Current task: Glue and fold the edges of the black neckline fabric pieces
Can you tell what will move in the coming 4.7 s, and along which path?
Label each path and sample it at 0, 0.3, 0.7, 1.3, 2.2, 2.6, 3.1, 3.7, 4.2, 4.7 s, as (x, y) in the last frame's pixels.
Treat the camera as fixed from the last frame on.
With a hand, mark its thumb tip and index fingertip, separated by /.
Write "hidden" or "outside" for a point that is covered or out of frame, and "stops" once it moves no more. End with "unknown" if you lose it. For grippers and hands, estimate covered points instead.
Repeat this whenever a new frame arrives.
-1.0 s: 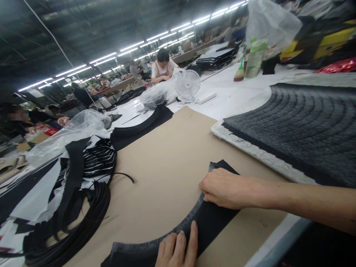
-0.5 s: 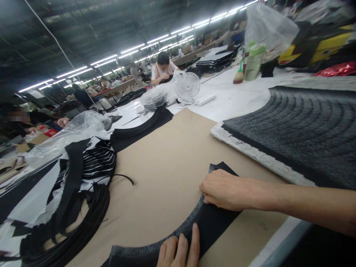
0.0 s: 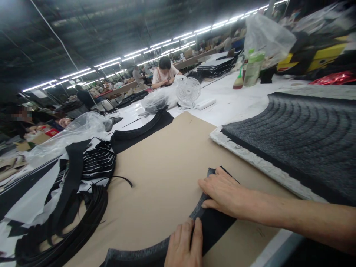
black neckline fabric piece: (186, 241) (193, 234) (193, 231) (195, 228) (195, 229) (186, 244) (192, 243) (179, 252) stops
right hand: (206, 203)/(208, 195) (209, 197)/(211, 187) (212, 182)/(212, 181) (212, 182)/(214, 180) (212, 176)/(215, 176) (212, 176)/(215, 180) (211, 219)/(195, 223) (178, 258)/(154, 266) (181, 261)/(155, 262) (178, 260)/(154, 262)

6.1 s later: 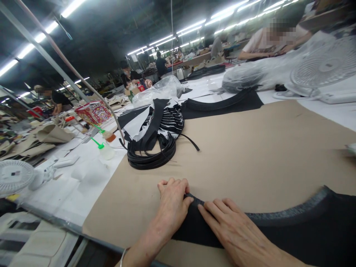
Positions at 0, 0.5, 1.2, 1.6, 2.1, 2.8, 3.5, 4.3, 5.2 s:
black neckline fabric piece: (259, 234) (249, 230) (242, 229) (241, 229) (237, 229) (246, 231) (238, 230) stops
left hand: (188, 197)/(188, 196) (176, 192)/(181, 189) (176, 191)/(177, 185) (171, 196)/(179, 192) (168, 202)/(179, 190) (164, 207)/(174, 199) (177, 198)/(181, 197) (177, 194)/(184, 199) (176, 201)/(185, 199)
right hand: (217, 226)/(200, 211) (217, 221)/(201, 210) (223, 220)/(200, 206) (220, 220)/(199, 209) (222, 222)/(200, 209) (212, 220)/(199, 214) (189, 204)/(186, 199) (193, 202)/(187, 202) (197, 212)/(188, 210)

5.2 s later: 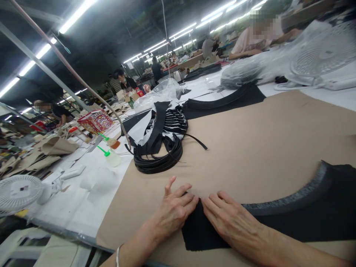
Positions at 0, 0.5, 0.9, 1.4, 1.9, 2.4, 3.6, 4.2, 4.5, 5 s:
black neckline fabric piece: (264, 227) (264, 226) (260, 225) (256, 224) (258, 222) (262, 225) (272, 228) (278, 229) stops
left hand: (192, 204)/(201, 200) (179, 205)/(191, 201) (179, 207)/(191, 199) (178, 209)/(190, 200) (175, 212)/(188, 202) (173, 212)/(188, 202) (190, 213)/(201, 202) (209, 210)/(222, 210) (211, 209)/(227, 212) (216, 218)/(228, 210)
right hand: (215, 213)/(205, 212) (208, 207)/(198, 203) (204, 206)/(192, 201) (203, 207)/(188, 198) (201, 211)/(183, 193) (206, 212)/(180, 188) (228, 215)/(222, 210) (238, 217)/(234, 213) (237, 214)/(232, 212) (238, 211)/(239, 218)

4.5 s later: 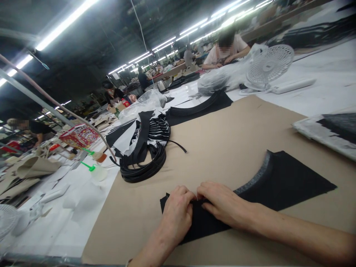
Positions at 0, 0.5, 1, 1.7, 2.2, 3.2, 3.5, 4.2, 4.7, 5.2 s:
black neckline fabric piece: (235, 209) (234, 209) (233, 209) (235, 208) (234, 208) (228, 219) (227, 218) (230, 219) stops
left hand: (186, 205)/(198, 205) (189, 211)/(199, 203) (190, 213)/(202, 198) (187, 217)/(199, 200) (175, 212)/(183, 201) (186, 213)/(191, 202) (198, 213)/(209, 210) (202, 228)/(212, 210) (204, 238)/(213, 212) (201, 232)/(203, 213)
right hand: (207, 205)/(203, 204) (206, 202)/(207, 208) (211, 202)/(211, 208) (215, 203)/(218, 210) (216, 204)/(218, 212) (215, 216)/(209, 209) (220, 209)/(214, 209) (221, 211)/(224, 219) (225, 214)/(225, 221) (227, 214)/(229, 222)

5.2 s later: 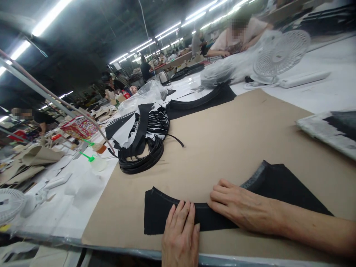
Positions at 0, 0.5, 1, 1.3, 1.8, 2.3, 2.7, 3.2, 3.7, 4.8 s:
black neckline fabric piece: (222, 214) (216, 220) (217, 220) (218, 221) (222, 221) (226, 225) (223, 226) (222, 223) (221, 222) (218, 225)
left hand: (191, 223)/(194, 206) (185, 211)/(190, 199) (201, 212)/(212, 208) (205, 217)/(216, 207) (216, 223)/(219, 206) (223, 230)/(221, 211) (219, 212)/(225, 201) (226, 211)/(242, 211) (226, 212)/(240, 209) (236, 220)/(247, 205)
right hand: (218, 208)/(219, 215) (218, 214)/(213, 206) (224, 209)/(220, 209) (225, 208)/(225, 215) (230, 210)/(231, 217) (235, 212)/(237, 217) (244, 215)/(240, 206) (252, 208)/(246, 210) (251, 207)/(251, 211) (267, 205)/(271, 212)

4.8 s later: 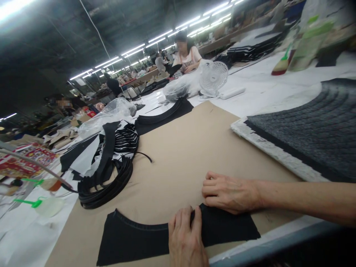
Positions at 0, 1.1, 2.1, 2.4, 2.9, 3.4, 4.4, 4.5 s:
left hand: (193, 225)/(200, 207) (206, 221)/(209, 198) (207, 214)/(213, 193) (208, 213)/(214, 195) (210, 209)/(216, 190) (212, 207)/(217, 188) (215, 210)/(217, 188) (215, 210)/(217, 188)
right hand: (212, 203)/(215, 208) (217, 194)/(221, 199) (222, 189)/(218, 192) (223, 188)/(224, 192) (226, 185)/(227, 190) (229, 182)/(221, 186) (245, 180)/(223, 175) (245, 184)/(220, 179)

